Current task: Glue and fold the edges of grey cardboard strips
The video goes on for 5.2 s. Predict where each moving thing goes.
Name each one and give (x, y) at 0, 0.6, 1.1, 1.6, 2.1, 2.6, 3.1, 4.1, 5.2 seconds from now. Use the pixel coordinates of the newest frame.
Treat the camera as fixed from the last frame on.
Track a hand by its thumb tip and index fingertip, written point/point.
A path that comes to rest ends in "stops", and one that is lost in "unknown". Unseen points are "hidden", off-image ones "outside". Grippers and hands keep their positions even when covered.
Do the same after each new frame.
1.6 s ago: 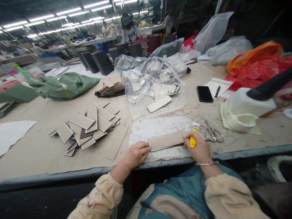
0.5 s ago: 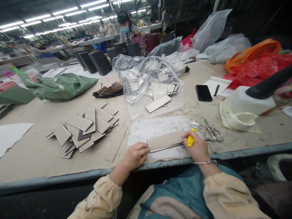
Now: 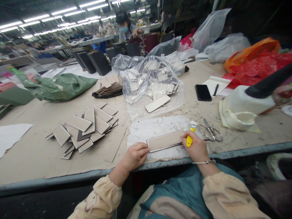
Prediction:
yellow glue brush: (190, 136) (190, 136) (188, 136) (191, 134) (168, 143) (176, 139) (175, 139) (197, 139) (194, 139)
grey cardboard strip: (165, 141) (165, 140) (165, 141) (165, 140) (166, 141) (163, 142) (165, 141) (171, 141) hidden
left hand: (146, 153)/(152, 150) (147, 153)/(152, 150) (147, 152)/(152, 150) (147, 152)/(152, 152) (147, 152)/(152, 151) (147, 151)/(152, 150) (165, 161)/(164, 144) (158, 146)/(156, 137) unknown
right hand: (184, 137)/(183, 138) (184, 137)/(183, 138) (185, 139)/(182, 139) (184, 137)/(184, 138) (163, 155)/(164, 149) (170, 148)/(170, 143) (171, 147)/(171, 142) (190, 141)/(188, 136) (184, 145)/(185, 135)

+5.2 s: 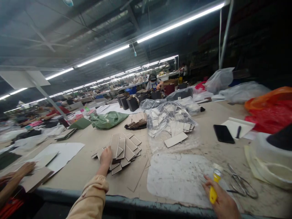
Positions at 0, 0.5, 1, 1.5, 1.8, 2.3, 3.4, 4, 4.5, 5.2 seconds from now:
yellow glue brush: (214, 184) (211, 183) (216, 188) (213, 191) (191, 177) (177, 172) (194, 174) (184, 177) (208, 175) (207, 169)
white dark-edged panel: (176, 140) (175, 139) (174, 149) (180, 175) stops
right hand: (204, 189)/(204, 178) (202, 186)/(201, 183) (209, 189)/(206, 180) (214, 189)/(206, 185) (190, 174)/(187, 177) (176, 170)/(176, 175) (190, 171)/(190, 173) (182, 174)/(182, 177) (204, 172)/(204, 175) (204, 166)/(205, 171)

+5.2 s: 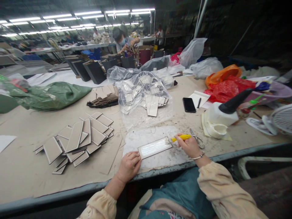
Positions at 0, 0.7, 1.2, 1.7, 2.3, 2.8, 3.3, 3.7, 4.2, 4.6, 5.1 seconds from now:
yellow glue brush: (178, 138) (153, 149) (192, 144) (184, 150) (180, 149) (184, 144) (176, 138) (174, 138) stops
grey cardboard strip: (111, 156) (111, 156) (111, 156) (111, 151) (122, 160) (159, 154) (155, 148) stops
left hand: (139, 160)/(142, 159) (140, 161)/(143, 159) (136, 159)/(138, 156) (112, 161)/(108, 154) (118, 160)/(118, 160) (139, 154)/(141, 154) (139, 161)/(143, 159) stops
right hand: (176, 136)/(175, 140) (152, 147)/(151, 150) (189, 142)/(186, 141) (179, 151)/(178, 146) (175, 154)/(171, 148) (175, 148)/(175, 148) (169, 141)/(170, 142) (168, 141)/(168, 141) stops

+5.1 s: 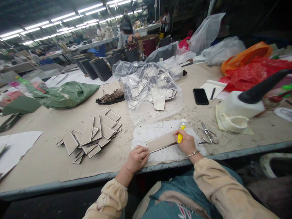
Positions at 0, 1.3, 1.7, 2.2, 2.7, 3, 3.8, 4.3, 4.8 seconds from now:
yellow glue brush: (181, 132) (181, 132) (181, 132) (180, 132) (180, 131) (181, 131) (159, 147) (170, 138) (199, 134)
right hand: (176, 135)/(175, 136) (176, 135)/(175, 136) (176, 135)/(175, 135) (176, 135)/(174, 136) (175, 135)/(174, 136) (174, 134)/(174, 135) (157, 157)/(157, 152) (165, 149)/(166, 141) (190, 135)/(188, 131)

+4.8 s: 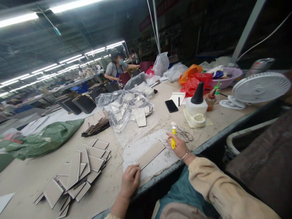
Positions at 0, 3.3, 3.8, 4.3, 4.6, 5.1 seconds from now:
yellow glue brush: (173, 137) (205, 123) (196, 119) stops
white dark-edged panel: (150, 155) hidden hidden (99, 146) stops
grey cardboard strip: (150, 155) hidden hidden (99, 146) stops
right hand: (168, 140)/(165, 137) (197, 125)/(198, 128) (203, 122)/(200, 117) (186, 105)/(208, 92) (188, 106)/(209, 94) (190, 106)/(212, 92)

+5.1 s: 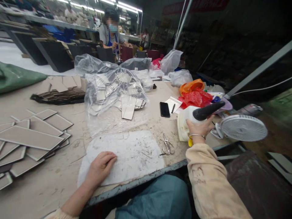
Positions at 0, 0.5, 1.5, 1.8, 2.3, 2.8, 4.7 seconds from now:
left hand: (115, 159)/(116, 158) (115, 159)/(116, 158) (115, 159)/(116, 158) (116, 160)/(116, 158) (115, 160)/(114, 157) (116, 160)/(114, 156) (93, 118)/(97, 119)
right hand: (187, 121)/(215, 116) (188, 122)/(215, 118) (183, 123)/(208, 119) (204, 127)/(218, 126) (169, 155)/(166, 157) (154, 160)/(154, 161) (129, 138)/(128, 135)

